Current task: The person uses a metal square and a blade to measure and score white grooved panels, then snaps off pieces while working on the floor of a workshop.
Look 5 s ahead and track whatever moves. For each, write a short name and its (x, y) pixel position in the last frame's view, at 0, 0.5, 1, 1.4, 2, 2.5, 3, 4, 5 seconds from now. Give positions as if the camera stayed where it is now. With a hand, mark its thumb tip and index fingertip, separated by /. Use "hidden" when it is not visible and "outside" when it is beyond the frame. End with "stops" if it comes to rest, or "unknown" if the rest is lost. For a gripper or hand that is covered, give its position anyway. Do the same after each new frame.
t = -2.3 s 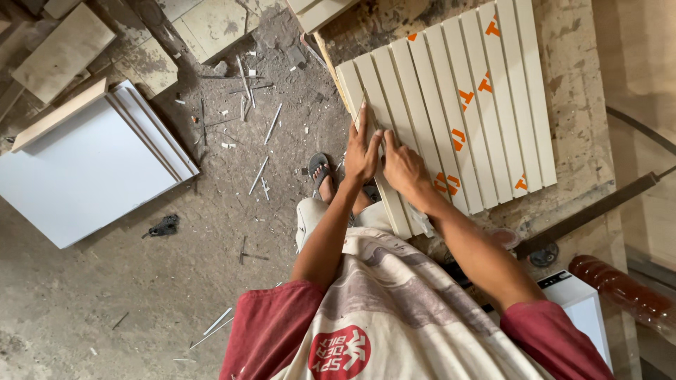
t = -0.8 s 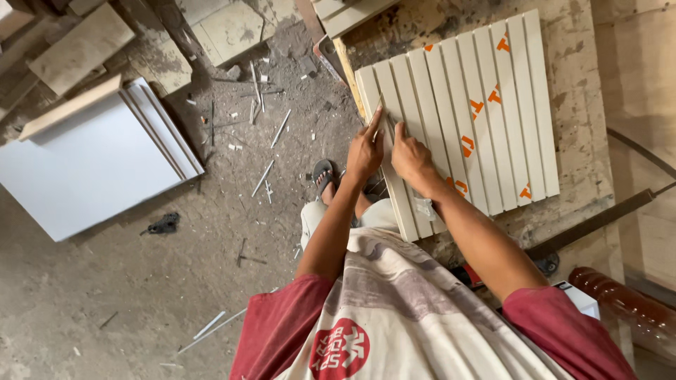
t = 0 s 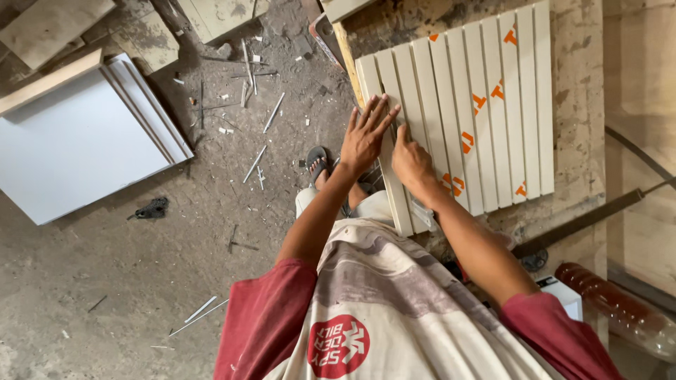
metal try square: (416, 198) (423, 211) (419, 208) (421, 214) (423, 228) (424, 241) (429, 253) (431, 267) (427, 267)
left hand: (379, 130)/(399, 107) (378, 146)/(404, 123) (392, 146)/(403, 120) (389, 151)/(405, 127) (381, 171)/(408, 146) (380, 182)/(409, 157) (386, 191)/(413, 170) (392, 203)/(417, 183) (403, 208)/(417, 188)
right hand: (397, 150)/(404, 129) (404, 162)/(406, 142) (402, 160)/(405, 137) (405, 168)/(406, 145) (407, 183)/(408, 161) (409, 199)/(411, 175) (412, 209)/(413, 187) (417, 221)/(417, 199) (416, 215)/(416, 197)

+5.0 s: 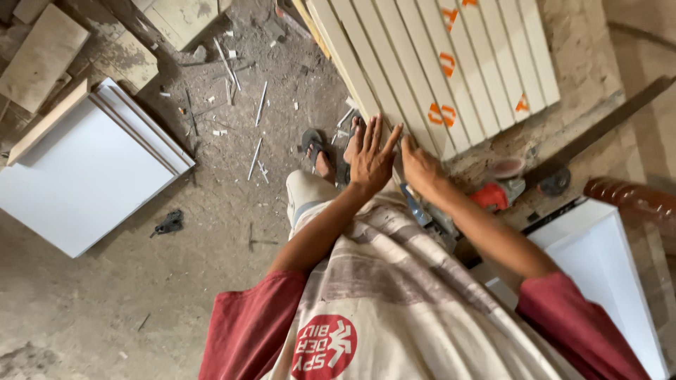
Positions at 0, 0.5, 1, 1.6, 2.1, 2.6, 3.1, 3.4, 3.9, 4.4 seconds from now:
metal try square: (433, 209) (439, 218) (443, 231) (448, 239) (447, 237) (455, 202) (415, 154) (380, 114) (391, 151) (380, 109)
left hand: (394, 153)/(402, 125) (392, 157)/(409, 134) (392, 171)/(414, 148) (410, 179)/(422, 155) (409, 178)/(424, 156) (412, 155)/(417, 153) (253, 56)/(212, 1) (349, 45)/(338, 28) (353, 74)/(352, 58) (341, 52)/(343, 32)
right hand: (409, 158)/(406, 139) (416, 176)/(411, 156) (417, 185)/(416, 165) (424, 189)/(424, 169) (418, 189)/(423, 172) (452, 182)/(460, 172) (412, 120)/(426, 104) (379, 67)/(387, 65) (365, 98)/(372, 99) (338, 48)/(342, 68)

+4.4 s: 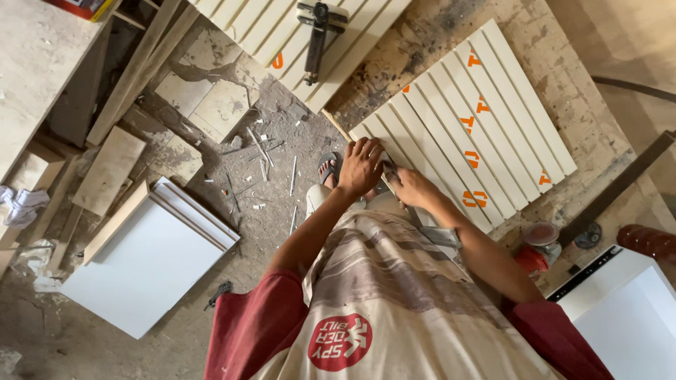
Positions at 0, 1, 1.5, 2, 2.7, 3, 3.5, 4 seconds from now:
metal try square: (429, 217) (420, 210) (428, 205) (430, 197) (428, 200) (427, 191) (422, 188) (427, 178)
left hand: (382, 164)/(382, 150) (384, 144)/(355, 129) (389, 146)/(345, 126) (379, 136)/(359, 123) (368, 144)/(359, 122) (376, 132)/(359, 120) (362, 140)/(358, 120) (373, 130)/(367, 127)
right hand: (386, 174)/(389, 184) (393, 168)/(390, 155) (396, 165)/(396, 160) (380, 154)/(391, 148) (395, 158)/(396, 143) (381, 149)/(392, 146) (387, 142)/(391, 128) (384, 147)/(391, 137)

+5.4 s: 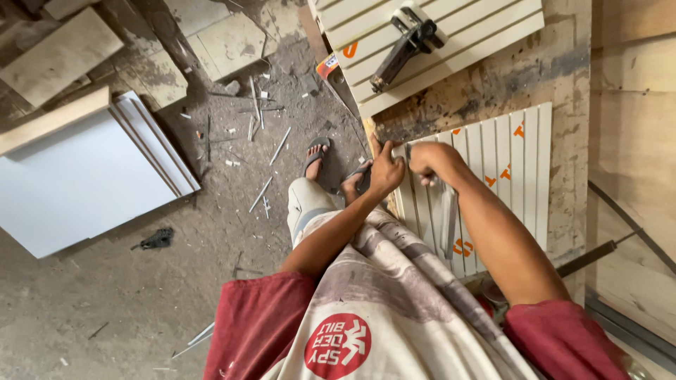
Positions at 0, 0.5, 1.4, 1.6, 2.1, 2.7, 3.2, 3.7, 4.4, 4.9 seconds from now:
metal try square: (448, 206) (440, 202) (456, 243) (455, 227) (457, 240) (442, 237) (421, 225) (446, 229) (456, 231) (531, 230)
left hand: (400, 159)/(403, 144) (399, 162)/(403, 142) (402, 142)/(400, 138) (402, 141)/(396, 142) (390, 135)/(383, 137) (397, 171)/(399, 151) (400, 164)/(399, 143) (401, 146)/(403, 141) (407, 140)/(404, 147) (518, 241)/(525, 256)
right hand: (416, 164)/(426, 177) (411, 155)/(423, 158) (445, 202)/(440, 200) (448, 185)/(441, 180) (456, 203)/(447, 202) (430, 200)/(429, 190) (410, 178)/(414, 163) (443, 186)/(444, 176) (471, 181)/(445, 182) (562, 197)/(566, 192)

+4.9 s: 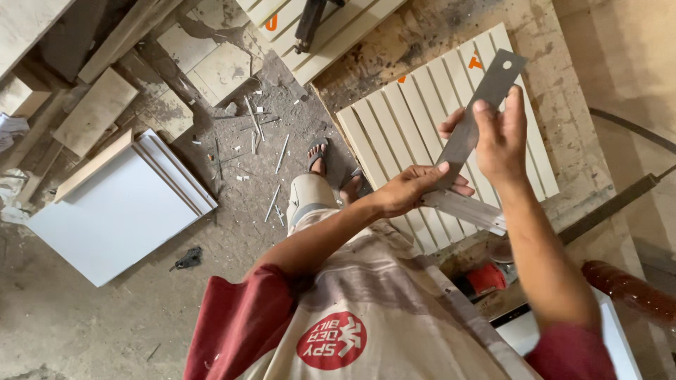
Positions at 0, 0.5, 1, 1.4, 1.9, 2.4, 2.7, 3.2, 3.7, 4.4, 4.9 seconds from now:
metal try square: (461, 148) (420, 159) (419, 170) (414, 162) (418, 160) (417, 162) (415, 170) (417, 173) (423, 177) (421, 181) (424, 183)
left hand: (449, 163)/(467, 181) (378, 120)/(378, 129) (364, 105)/(356, 87) (364, 118)/(374, 95) (364, 120)/(374, 95) (361, 116)/(371, 92) (363, 116)/(369, 93) (363, 117)/(374, 97) (369, 122)/(382, 104) (369, 121)/(384, 105) (371, 124)/(389, 110)
right hand: (478, 101)/(484, 96) (396, 114)/(401, 111) (382, 121)/(387, 116) (378, 121)/(379, 105) (382, 115)/(381, 106) (382, 118)/(382, 106) (380, 120)/(382, 107) (381, 122)/(383, 108) (388, 129)/(390, 114) (388, 133)/(391, 117) (391, 134)/(394, 120)

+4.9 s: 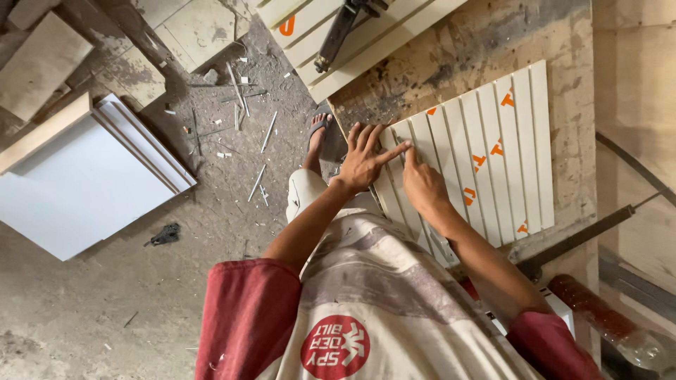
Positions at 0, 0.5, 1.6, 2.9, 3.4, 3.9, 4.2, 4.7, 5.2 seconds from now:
metal try square: (436, 224) (436, 223) (434, 228) (437, 244) (442, 256) (441, 258) (444, 265) (440, 261) (448, 280)
left hand: (385, 151)/(408, 143) (377, 136)/(375, 113) (380, 132)/(380, 127) stops
right hand: (408, 167)/(410, 150) (402, 161)/(408, 143) (404, 166)/(407, 146) (408, 185)/(413, 165) (415, 198)/(419, 178) (422, 193)/(419, 178) (426, 201)/(423, 186) (419, 198)/(420, 185) (423, 219)/(427, 206)

